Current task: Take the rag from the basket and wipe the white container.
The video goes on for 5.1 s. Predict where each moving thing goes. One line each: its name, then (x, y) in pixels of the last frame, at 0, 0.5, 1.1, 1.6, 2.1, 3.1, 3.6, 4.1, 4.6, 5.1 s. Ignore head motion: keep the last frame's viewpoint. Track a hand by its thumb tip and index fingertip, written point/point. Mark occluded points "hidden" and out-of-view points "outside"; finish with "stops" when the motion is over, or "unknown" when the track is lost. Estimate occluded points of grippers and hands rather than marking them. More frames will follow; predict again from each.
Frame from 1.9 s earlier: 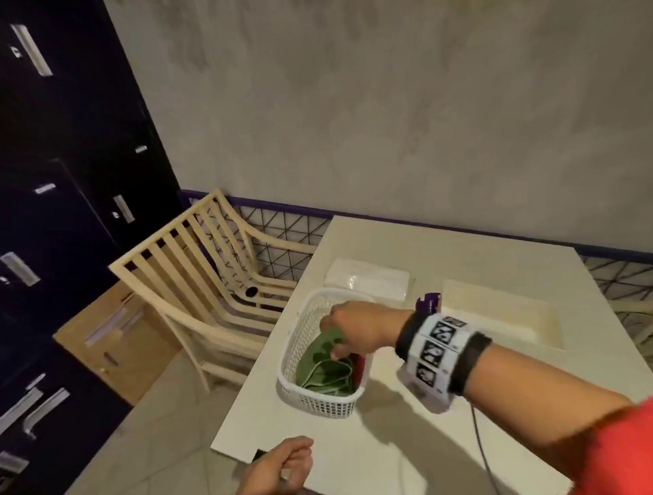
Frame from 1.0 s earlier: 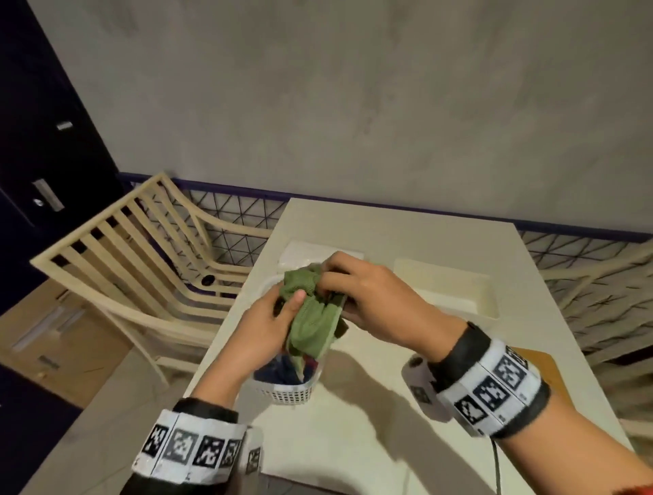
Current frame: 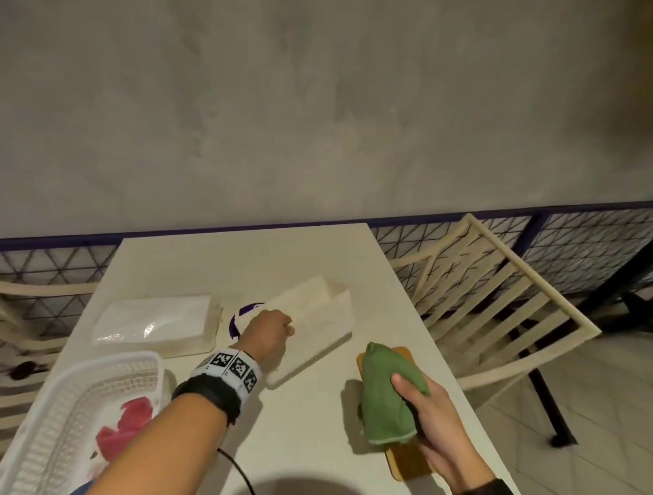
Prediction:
green rag: (389, 394) (267, 373) (257, 363) (230, 400) (213, 392) (195, 394) (231, 378) (255, 357) (229, 376) (203, 345)
white rectangular container: (304, 327) (266, 295) (247, 321) (240, 322) (247, 319) (231, 320) (229, 336) (230, 361) (232, 376) (248, 351)
left hand: (281, 331)/(287, 341) (232, 319)/(252, 300) (208, 339)/(230, 322) (195, 348)/(225, 331) (203, 353)/(224, 331) (181, 352)/(206, 337) (167, 352)/(202, 353) (165, 365)/(200, 369) (167, 370)/(204, 374) (212, 396)/(213, 350)
right hand: (388, 375)/(383, 365) (285, 373)/(258, 354) (258, 375)/(239, 350) (256, 396)/(212, 377) (204, 420)/(198, 373) (200, 412)/(182, 381) (233, 385)/(222, 364) (259, 359)/(243, 344) (221, 395)/(216, 353) (197, 375)/(188, 344)

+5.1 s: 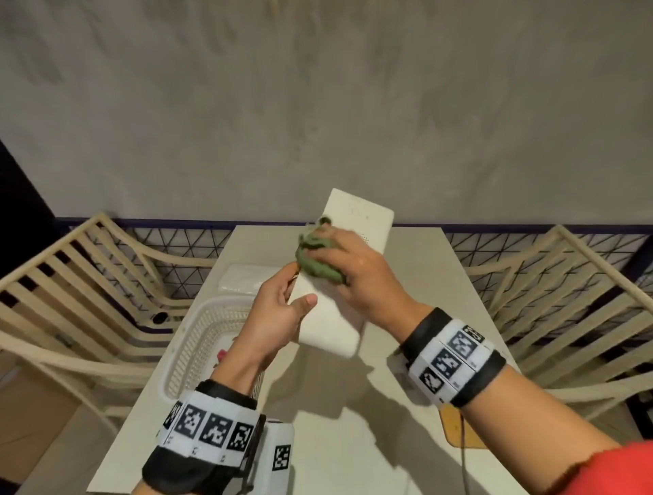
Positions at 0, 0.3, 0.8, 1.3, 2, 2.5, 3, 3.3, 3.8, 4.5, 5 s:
green rag: (319, 255) (324, 287) (361, 252) (357, 277) (363, 231) (322, 300) (357, 248) (356, 221) (310, 295) (385, 246) (383, 274)
white rectangular container: (343, 272) (349, 280) (344, 280) (329, 282) (342, 321) (333, 292) (319, 279) (334, 291) (321, 280) (345, 327) (348, 308)
left hand: (316, 299)/(322, 264) (318, 307)/(328, 274) (318, 303)/(328, 271) (306, 302)/(312, 273) (321, 326)/(332, 299) (304, 310)/(315, 281) (291, 294)/(299, 270) (312, 302)/(318, 278) (297, 300)/(302, 276) (313, 330)/(319, 314) (328, 280)/(327, 302)
right hand: (311, 280)/(305, 263) (320, 297)/(312, 279) (359, 262)/(349, 252) (357, 288)/(344, 281) (352, 252)/(348, 236) (315, 323)/(306, 307) (365, 265)/(342, 248) (351, 242)/(345, 223) (309, 308)/(299, 293) (356, 247)/(346, 231) (371, 275)/(369, 255)

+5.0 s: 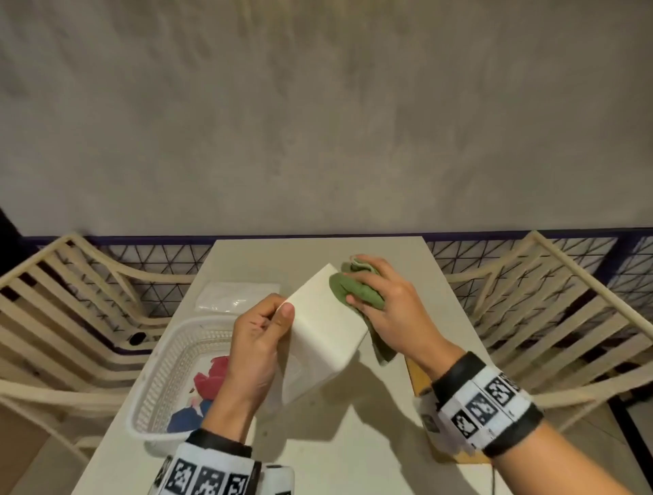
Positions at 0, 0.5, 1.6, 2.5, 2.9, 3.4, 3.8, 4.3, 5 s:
green rag: (358, 293) (320, 315) (288, 330) (329, 290) (333, 300) (380, 314) (387, 288) (342, 301) (333, 301)
white rectangular container: (320, 332) (304, 325) (314, 314) (315, 344) (321, 345) (327, 317) (338, 315) (313, 347) (316, 323)
left hand: (300, 303)/(298, 326) (271, 307)/(272, 325) (261, 288)/(272, 303) (280, 302)/(291, 328) (285, 300)/(290, 328) (284, 303)/(287, 319) (285, 294)/(284, 317) (297, 314)/(302, 312) (277, 315)/(274, 329)
right hand: (346, 294)/(344, 273) (321, 330)/(302, 310) (289, 344)/(276, 339) (320, 299)/(306, 281) (332, 311)/(314, 298) (376, 319)/(357, 312) (370, 284)/(358, 256) (318, 294)/(306, 280) (329, 306)/(312, 288)

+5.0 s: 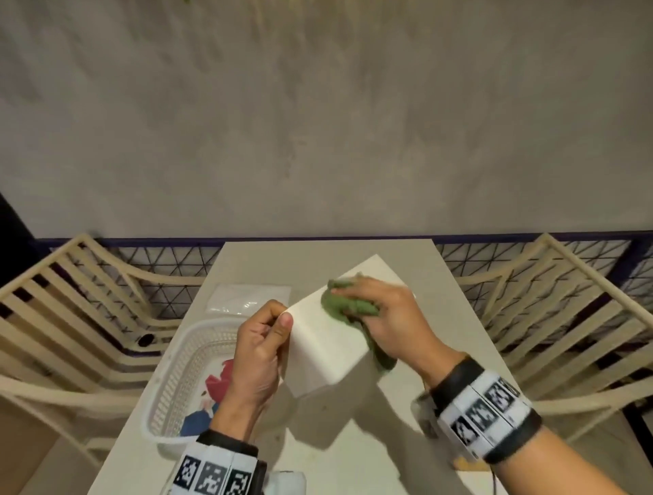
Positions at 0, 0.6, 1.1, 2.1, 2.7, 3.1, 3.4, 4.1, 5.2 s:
green rag: (351, 304) (354, 315) (329, 314) (346, 294) (353, 303) (362, 302) (355, 297) (354, 314) (383, 323)
white rectangular container: (337, 327) (317, 313) (325, 314) (325, 326) (324, 343) (322, 347) (333, 351) (353, 342) (335, 359)
left hand: (299, 318)/(293, 333) (261, 307)/(257, 316) (269, 315)/(273, 323) (281, 302)/(282, 328) (284, 312)/(280, 334) (261, 315)/(263, 335) (318, 346)/(314, 355) (315, 318)/(320, 324) (300, 328)/(312, 345)
right hand: (348, 309)/(330, 291) (362, 324)/(330, 312) (326, 320)/(307, 305) (350, 296)/(331, 281) (343, 303)/(332, 288) (360, 300)/(340, 280) (360, 292)/(340, 284) (344, 338)/(338, 318) (399, 331)/(373, 314)

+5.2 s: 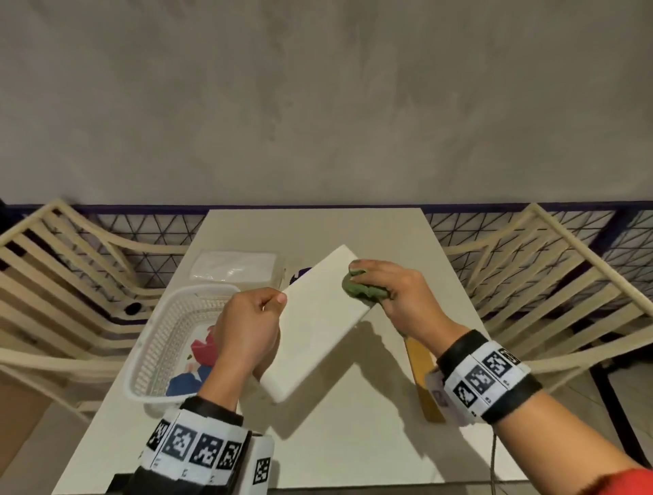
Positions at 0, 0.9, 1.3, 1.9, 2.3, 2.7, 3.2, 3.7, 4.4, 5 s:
green rag: (364, 287) (329, 285) (331, 280) (396, 242) (365, 289) (386, 307) (328, 272) (356, 262) (341, 264) (377, 273)
white rectangular container: (314, 322) (315, 309) (321, 305) (321, 316) (346, 350) (337, 332) (323, 301) (315, 277) (322, 301) (312, 308)
left hand: (280, 292)/(291, 308) (275, 276)/(283, 292) (279, 261)/(287, 302) (273, 285)/(269, 316) (341, 290)/(341, 309) (316, 279)/(315, 306) (295, 254)/(292, 277) (270, 247)/(271, 276) (284, 253)/(279, 279) (260, 265)/(259, 285)
right hand: (380, 295)/(354, 278) (323, 299)/(314, 283) (320, 296)/(313, 279) (375, 233)/(366, 211) (344, 279)/(334, 264) (372, 293)/(359, 270) (313, 282)/(303, 268) (355, 267)/(339, 247) (330, 272)/(319, 256) (351, 250)/(344, 236)

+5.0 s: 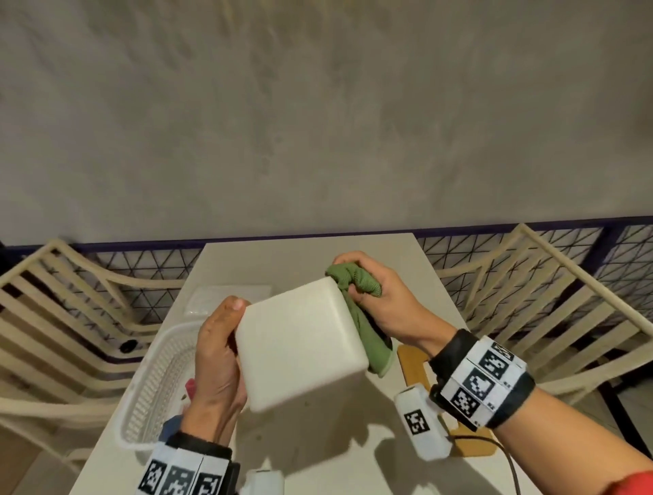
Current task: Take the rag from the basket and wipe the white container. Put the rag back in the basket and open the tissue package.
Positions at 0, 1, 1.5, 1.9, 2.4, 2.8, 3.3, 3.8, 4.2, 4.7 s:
green rag: (364, 306) (309, 361) (426, 370) (400, 373) (384, 360) (343, 355) (192, 379) (199, 393) stops
white rectangular container: (301, 344) (318, 314) (337, 387) (328, 362) (325, 344) (310, 330) stops
clear-wrapped tissue package: (225, 299) (225, 299) (225, 299) (225, 299) (225, 299) (225, 299) (225, 299) (225, 299) (230, 302) (235, 242)
left hand: (250, 304)/(250, 323) (240, 316)/(240, 334) (299, 403)/(274, 398) (281, 387)/(278, 391) (280, 373)/(282, 373) (323, 360)/(316, 329) (162, 389)/(161, 368) (184, 287)/(179, 285) (206, 295)/(196, 296) (211, 264)/(208, 260)
right hand: (339, 285)/(331, 271) (298, 387)/(264, 366) (394, 312)/(387, 335) (383, 362)/(386, 341) (374, 339)/(379, 332) (330, 314)/(332, 309) (180, 359)/(182, 340) (243, 285)/(245, 284) (239, 296)/(270, 308) (242, 246)/(254, 210)

